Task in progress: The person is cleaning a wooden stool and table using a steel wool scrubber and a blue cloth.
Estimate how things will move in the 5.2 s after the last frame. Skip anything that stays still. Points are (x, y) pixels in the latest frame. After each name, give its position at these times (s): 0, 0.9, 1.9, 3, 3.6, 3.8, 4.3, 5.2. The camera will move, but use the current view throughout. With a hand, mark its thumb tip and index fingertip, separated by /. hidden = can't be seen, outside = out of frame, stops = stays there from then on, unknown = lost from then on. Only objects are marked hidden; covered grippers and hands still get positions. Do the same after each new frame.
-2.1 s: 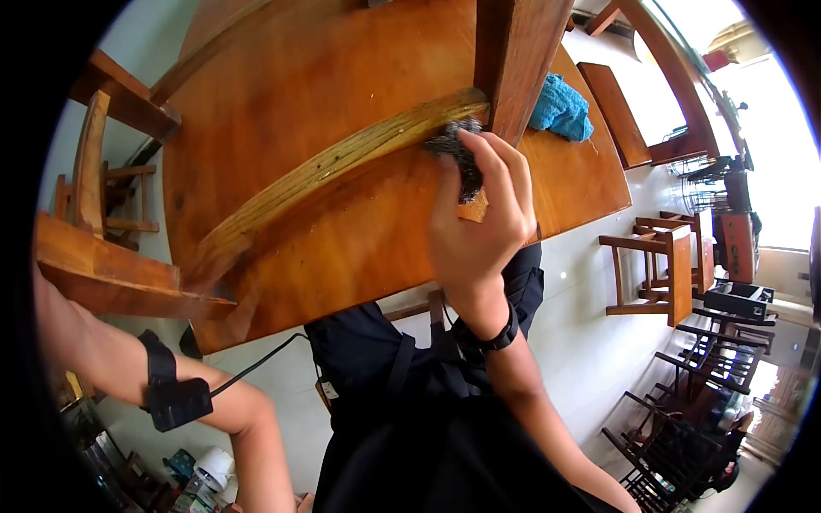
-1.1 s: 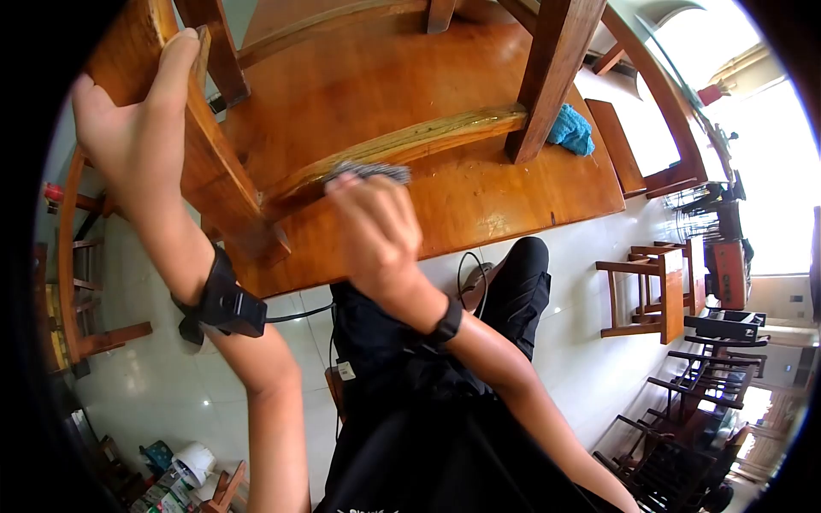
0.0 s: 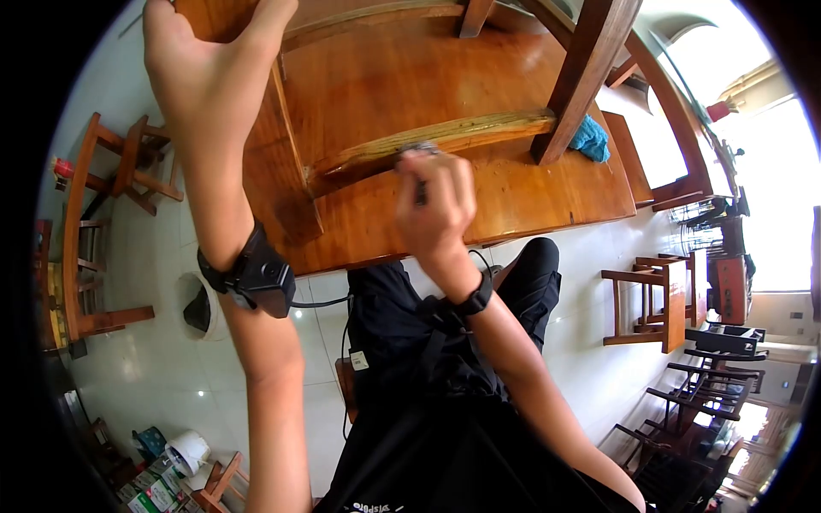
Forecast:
steel wool scrubber: (418, 164) (368, 165) (605, 130) outside hidden outside outside hidden
right hand: (410, 156)/(409, 156) (361, 175)/(356, 170) (589, 115)/(601, 108) (661, 1)/outside unknown

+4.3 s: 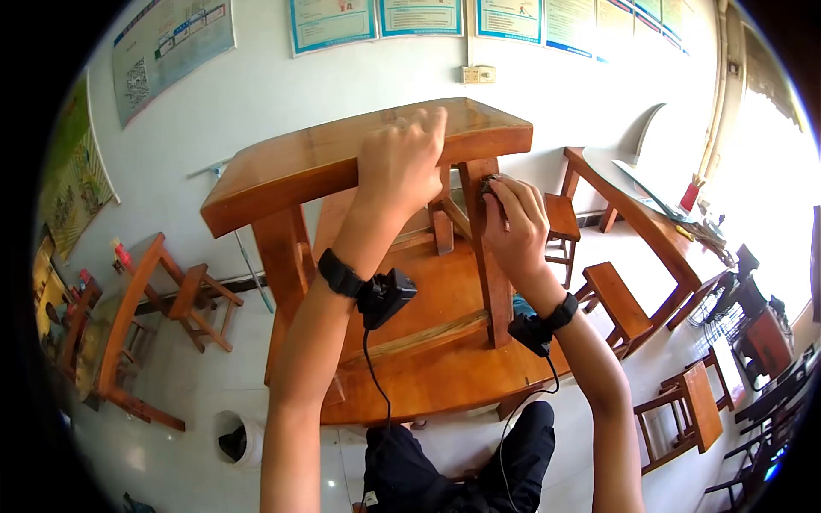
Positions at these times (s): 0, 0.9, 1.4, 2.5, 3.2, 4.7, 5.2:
steel wool scrubber: (491, 189) (324, 176) (342, 176) (386, 180) (500, 155) (492, 154) (490, 158)
left hand: (415, 154)/(427, 115) (294, 191)/(275, 157) stops
right hand: (491, 195)/(493, 181) (338, 190)/(335, 168) (377, 156)/(370, 142) (402, 157)/(401, 168) (484, 135)/(482, 144) (485, 134)/(491, 124) (485, 137)/(485, 136)

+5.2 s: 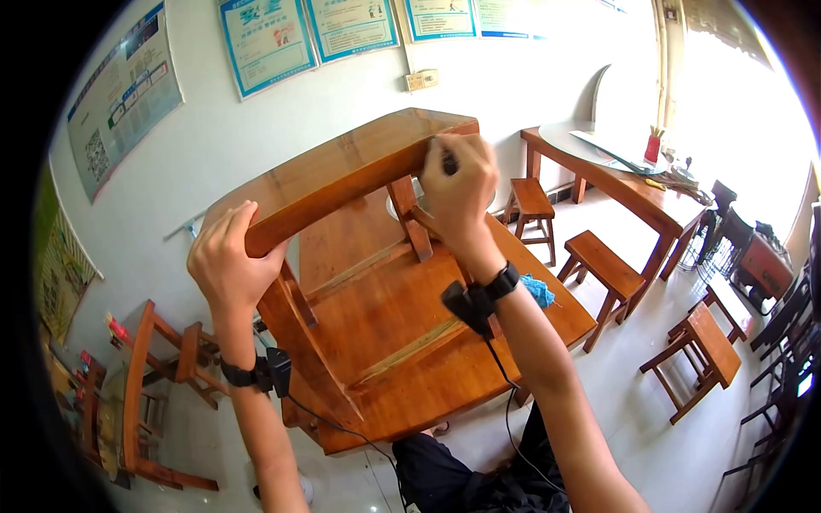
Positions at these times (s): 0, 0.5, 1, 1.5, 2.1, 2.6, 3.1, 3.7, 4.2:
steel wool scrubber: (448, 160) (456, 160) (411, 192) (439, 180) (414, 196) (407, 194) (389, 204) (382, 210) (392, 206)
right hand: (438, 142)/(438, 141) (444, 139)/(444, 136) (402, 169)/(403, 163) (433, 162)/(434, 153) (399, 174)/(404, 173) (391, 180)/(393, 177) (386, 181)/(389, 182) (378, 184)/(380, 187) (380, 185)/(382, 190)

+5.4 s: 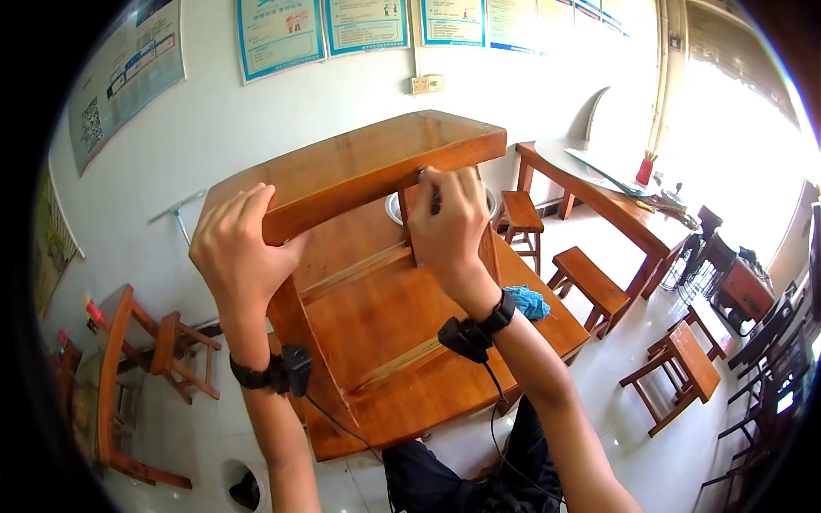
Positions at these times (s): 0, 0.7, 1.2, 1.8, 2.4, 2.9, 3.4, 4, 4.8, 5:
steel wool scrubber: (434, 195) (447, 183) (488, 163) (504, 167) (489, 165) (416, 194) (411, 189) (386, 201) (395, 225) (376, 235)
right hand: (428, 173)/(428, 178) (441, 165)/(442, 172) (483, 144)/(485, 147) (495, 146)/(496, 152) (481, 139)/(482, 144) (405, 167)/(407, 172) (402, 170)/(402, 172) (379, 173)/(379, 180) (381, 204)/(381, 209) (364, 214)/(364, 213)

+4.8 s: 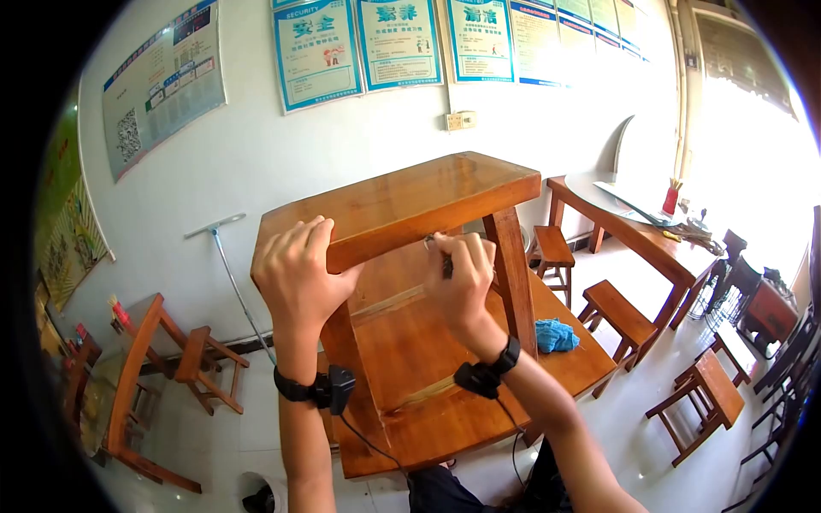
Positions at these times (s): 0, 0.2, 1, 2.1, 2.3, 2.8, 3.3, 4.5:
steel wool scrubber: (444, 260) (429, 268) (451, 252) (562, 278) (572, 313) (575, 338) (577, 364) (577, 364)
blue cloth: (555, 336) (555, 336) (555, 336) (555, 336) (555, 336) (555, 336) (555, 336) (531, 197)
left hand: (349, 251)/(326, 221) (351, 251)/(329, 219) (352, 250)/(327, 221) (342, 250)/(326, 218) (343, 249)/(329, 221) (337, 249)/(326, 220) (339, 248)/(328, 218) (334, 268)/(308, 227)
right hand: (430, 241)/(431, 246) (415, 249)/(416, 249) (446, 224)/(448, 233) (543, 262)/(546, 258) (560, 309)/(561, 308) (557, 335)/(557, 334) (560, 326)/(561, 309) (521, 210)/(531, 186)

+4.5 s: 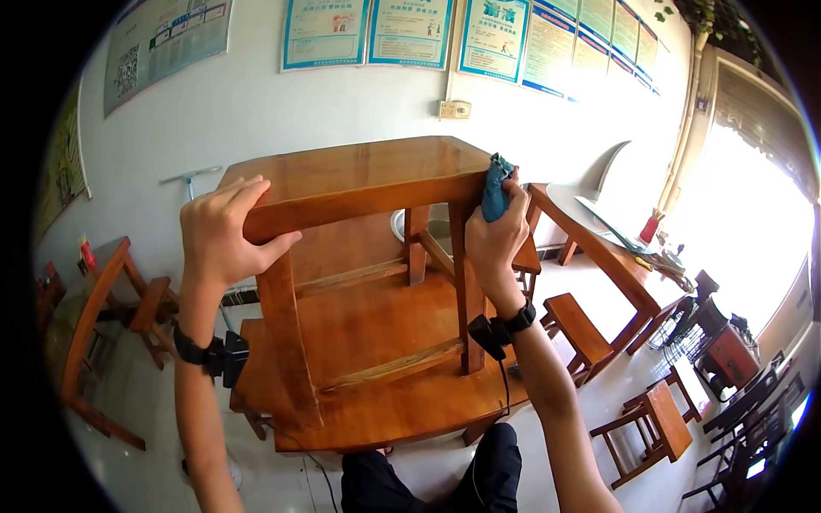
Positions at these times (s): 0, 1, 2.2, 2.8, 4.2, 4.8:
steel wool scrubber: (522, 372) (522, 372) (527, 374) (524, 258) (452, 214) (446, 217)
blue cloth: (496, 189) (468, 306) (522, 349) stops
left hand: (283, 230)/(264, 183) (258, 199)/(256, 182) (272, 196)/(264, 178) (277, 196)/(260, 182) (284, 199)/(261, 182) (276, 207)/(261, 181)
right hand: (488, 203)/(502, 181) (456, 316)/(454, 287) (520, 375)/(522, 367) (550, 233)/(523, 244) (452, 202)/(458, 195) (443, 200)/(452, 195)

